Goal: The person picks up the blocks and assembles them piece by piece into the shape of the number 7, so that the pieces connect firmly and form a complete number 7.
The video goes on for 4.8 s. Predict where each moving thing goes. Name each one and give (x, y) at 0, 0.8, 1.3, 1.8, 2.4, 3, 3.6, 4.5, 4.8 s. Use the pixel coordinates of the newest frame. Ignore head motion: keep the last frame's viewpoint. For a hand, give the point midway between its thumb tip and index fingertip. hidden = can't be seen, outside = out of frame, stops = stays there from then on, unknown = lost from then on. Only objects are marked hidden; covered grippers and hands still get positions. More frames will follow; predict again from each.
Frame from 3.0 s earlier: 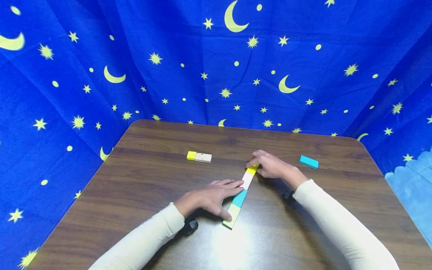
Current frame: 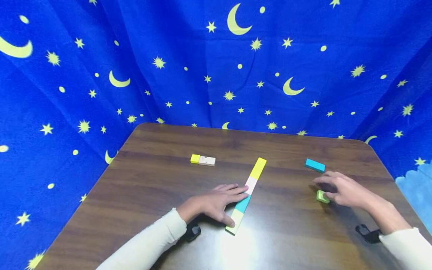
small light green block: (323, 197) (323, 194) (318, 189) (301, 176) (286, 164) (277, 154) (272, 153) (265, 153) (263, 155)
right hand: (316, 188) (318, 195) (315, 190) (296, 176) (282, 163) (275, 153) (269, 151) (264, 152) (262, 153)

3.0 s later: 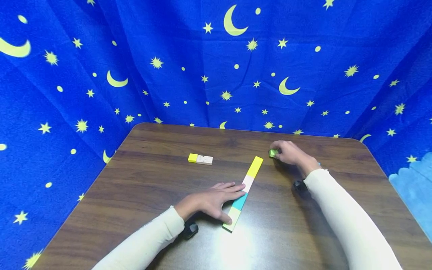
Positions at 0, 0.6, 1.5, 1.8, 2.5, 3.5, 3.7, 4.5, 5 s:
small light green block: (273, 153) (268, 151) (262, 152) stops
long teal block: (311, 163) (311, 163) (311, 163) (311, 163) (311, 163) (311, 163) (310, 163) (293, 153) (274, 145)
right hand: (272, 152) (266, 150) (261, 151) (259, 152) (259, 150) (306, 157) (305, 162) (288, 150) (269, 142)

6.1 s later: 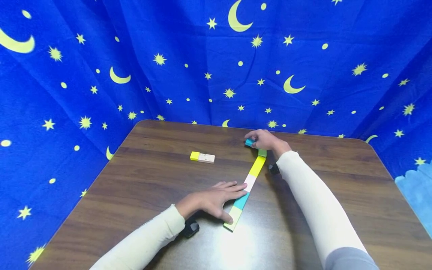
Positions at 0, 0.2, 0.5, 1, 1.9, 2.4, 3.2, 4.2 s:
right hand: (247, 141) (244, 143) (242, 143) (244, 143) (246, 146) (246, 147) (247, 149) (264, 149)

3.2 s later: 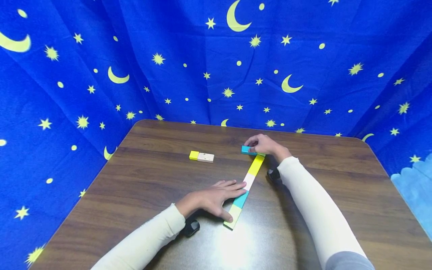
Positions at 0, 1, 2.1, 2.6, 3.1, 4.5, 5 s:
right hand: (246, 148) (263, 148) (263, 154) (261, 154) (256, 154) stops

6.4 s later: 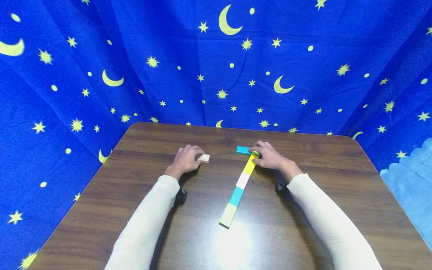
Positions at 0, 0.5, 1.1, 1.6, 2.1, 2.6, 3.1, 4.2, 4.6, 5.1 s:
beige wooden block with dark specks: (203, 158) (203, 158) (211, 152) (218, 154) (222, 153) (224, 149) (227, 149) stops
left hand: (201, 158) (202, 157) (209, 152) (217, 154) (220, 153) (222, 150) (225, 149) stops

